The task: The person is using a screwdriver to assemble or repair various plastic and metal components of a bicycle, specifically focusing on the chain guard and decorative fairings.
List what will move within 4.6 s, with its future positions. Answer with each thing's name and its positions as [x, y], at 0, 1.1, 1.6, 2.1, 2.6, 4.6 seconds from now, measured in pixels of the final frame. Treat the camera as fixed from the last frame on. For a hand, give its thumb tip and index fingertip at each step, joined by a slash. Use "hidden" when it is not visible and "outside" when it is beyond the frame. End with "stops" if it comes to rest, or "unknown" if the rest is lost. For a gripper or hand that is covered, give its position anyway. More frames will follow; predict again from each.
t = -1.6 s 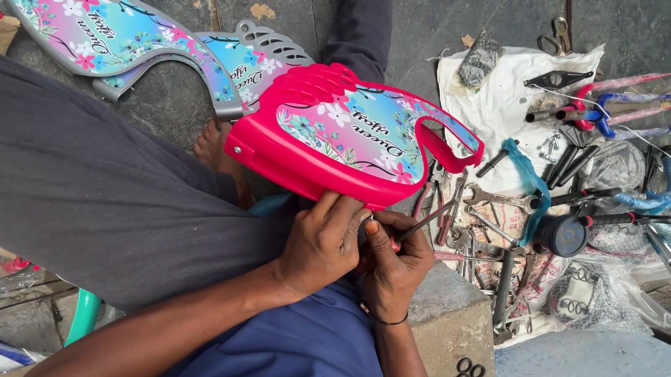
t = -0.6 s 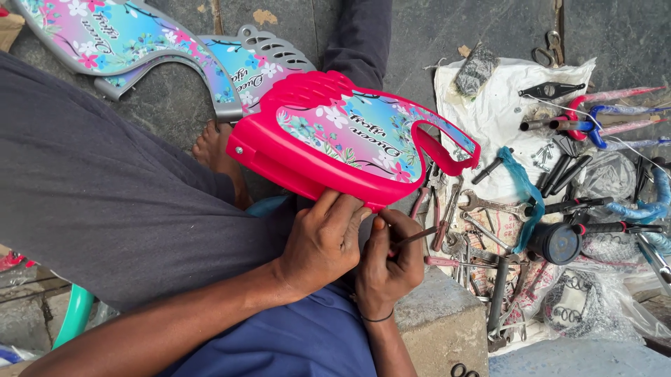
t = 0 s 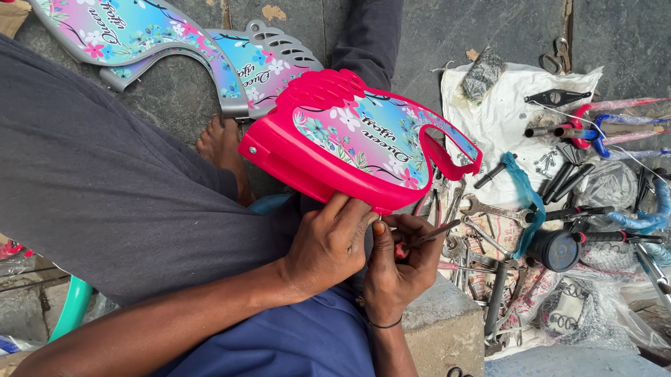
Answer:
red-handled screwdriver: [421, 240] [410, 225] [395, 270] [391, 265] [391, 262] [397, 251]
left hand: [373, 216]/[376, 202] [362, 216]/[374, 201] [370, 207]/[372, 196] [373, 199]/[374, 191] [376, 199]/[376, 190] [364, 199]/[371, 186]
right hand: [380, 223]/[403, 218] [385, 218]/[400, 209] [393, 274]/[397, 252] [387, 277]/[392, 263] [387, 274]/[394, 260] [396, 258]/[388, 241]

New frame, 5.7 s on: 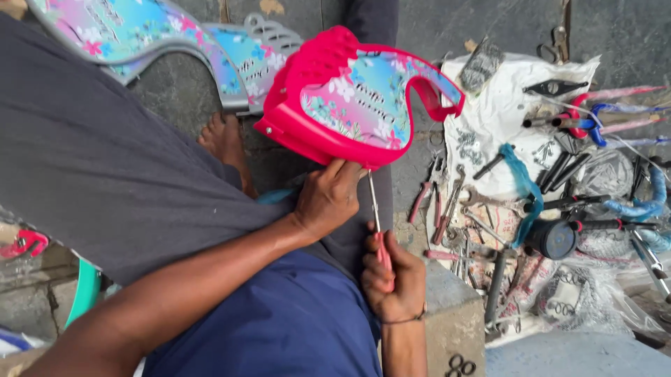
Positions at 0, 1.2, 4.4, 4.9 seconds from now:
pink floral bicycle guard: [351, 103] [351, 117] hidden hidden
grey floral guard panel: [121, 26] [121, 26] [121, 26] outside
left hand: [358, 176]/[362, 165] [357, 187]/[361, 174] [176, 71]/[155, 73] [223, 90]/[198, 90]
right hand: [393, 237]/[373, 229] [367, 249]/[376, 235] [419, 158]/[429, 153] [299, 66]/[308, 69]

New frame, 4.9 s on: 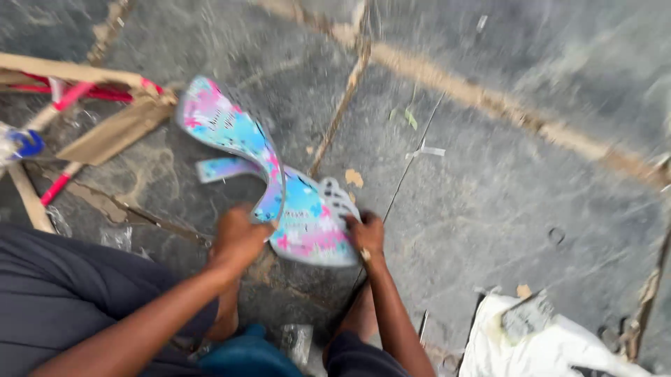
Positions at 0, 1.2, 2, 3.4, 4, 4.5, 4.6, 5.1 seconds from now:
grey floral guard panel: [231, 128] [107, 139] [74, 184] [202, 290] [207, 326] [225, 329] [219, 338] [238, 329]
grey floral guard panel: [309, 220] [321, 283] outside outside outside hidden hidden hidden
left hand: [273, 228]/[257, 216] [234, 67]/[268, 95] [283, 198]/[297, 162] [272, 267]/[273, 227] [269, 308]/[280, 278] [284, 309]/[309, 282] [285, 314]/[311, 283] [293, 296]/[307, 276]
right hand: [352, 220]/[360, 223] [472, 285]/[465, 279] [412, 288]/[416, 268] [410, 280]/[412, 273] [323, 294]/[326, 283] [317, 303]/[326, 288] [321, 301]/[328, 292] [326, 293]/[326, 283]

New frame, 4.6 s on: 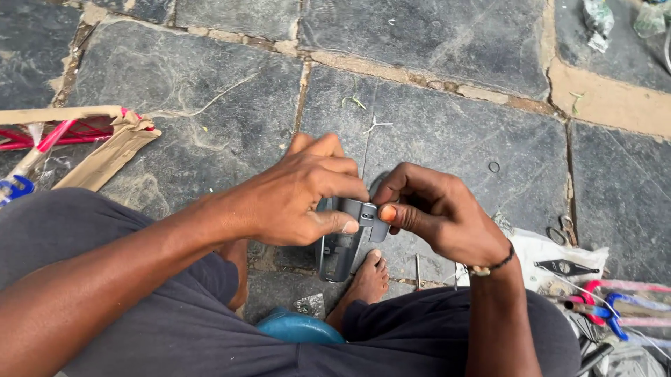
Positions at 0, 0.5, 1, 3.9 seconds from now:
red-handled screwdriver: [417, 274] [417, 274] [417, 274] [516, 333]
left hand: [354, 237]/[363, 212] [353, 226]/[355, 212] [355, 217]/[353, 207] unknown
right hand: [382, 213]/[382, 208] [383, 207]/[378, 204] [368, 202]/[372, 188] [503, 342]/[498, 330]

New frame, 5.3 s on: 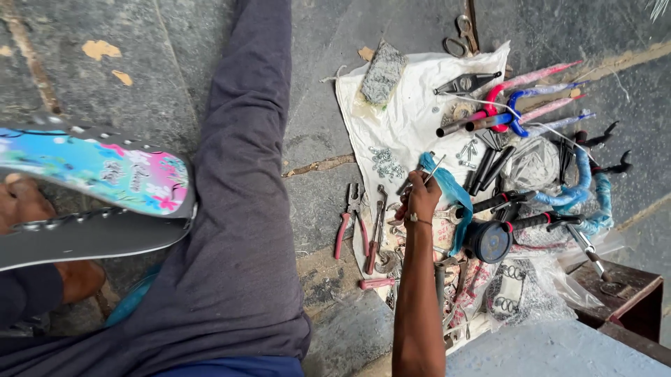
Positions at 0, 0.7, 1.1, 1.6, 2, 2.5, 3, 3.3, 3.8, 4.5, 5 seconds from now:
red-handled screwdriver: [428, 177] [91, 313] [28, 318] [54, 312] [242, 270] [218, 299] [242, 288] [250, 282] [241, 293] [147, 328] [99, 171]
right hand: [414, 176]/[414, 180] [23, 370]/[45, 338] outside/[5, 311] [9, 316]/[29, 307] [227, 295]/[227, 230] [251, 336]/[237, 297] [277, 342]/[263, 285] [308, 331]/[297, 272] [286, 359]/[275, 286] [249, 376]/[195, 321] [120, 252]/[135, 203]

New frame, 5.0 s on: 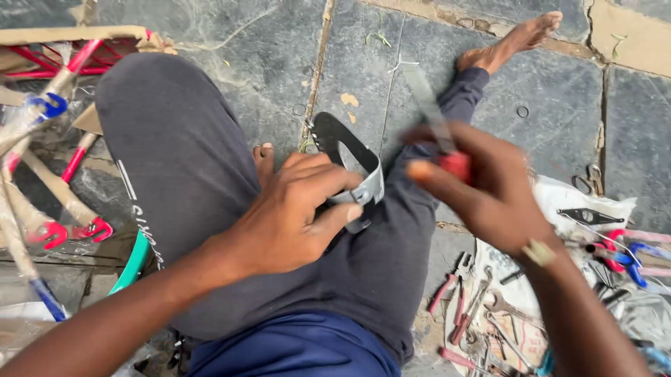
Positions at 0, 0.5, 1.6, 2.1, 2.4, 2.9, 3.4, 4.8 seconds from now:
red-handled screwdriver: [445, 141] [369, 146] [415, 248] [406, 250] [400, 247] [389, 228] [392, 233] [389, 206]
grey floral guard panel: [354, 220] [348, 223] [354, 214] [352, 217] [362, 226] [356, 227] [358, 224] [329, 142]
grey floral guard panel: [341, 145] [337, 159] [355, 155] [353, 159] [356, 159] [345, 156] [347, 157] [376, 144]
left hand: [351, 207]/[350, 187] [342, 217]/[355, 196] [356, 179]/[355, 184] [356, 180]/[351, 193] [362, 185]/[355, 198] [360, 184]/[352, 199] [357, 187]/[351, 202] [368, 220]/[364, 221]
right hand: [429, 180]/[435, 165] [368, 187]/[372, 183] [435, 302]/[439, 261] [437, 299]/[427, 256] [416, 286]/[425, 259] [428, 289]/[437, 246] [429, 293]/[425, 245] [393, 174]/[355, 175]

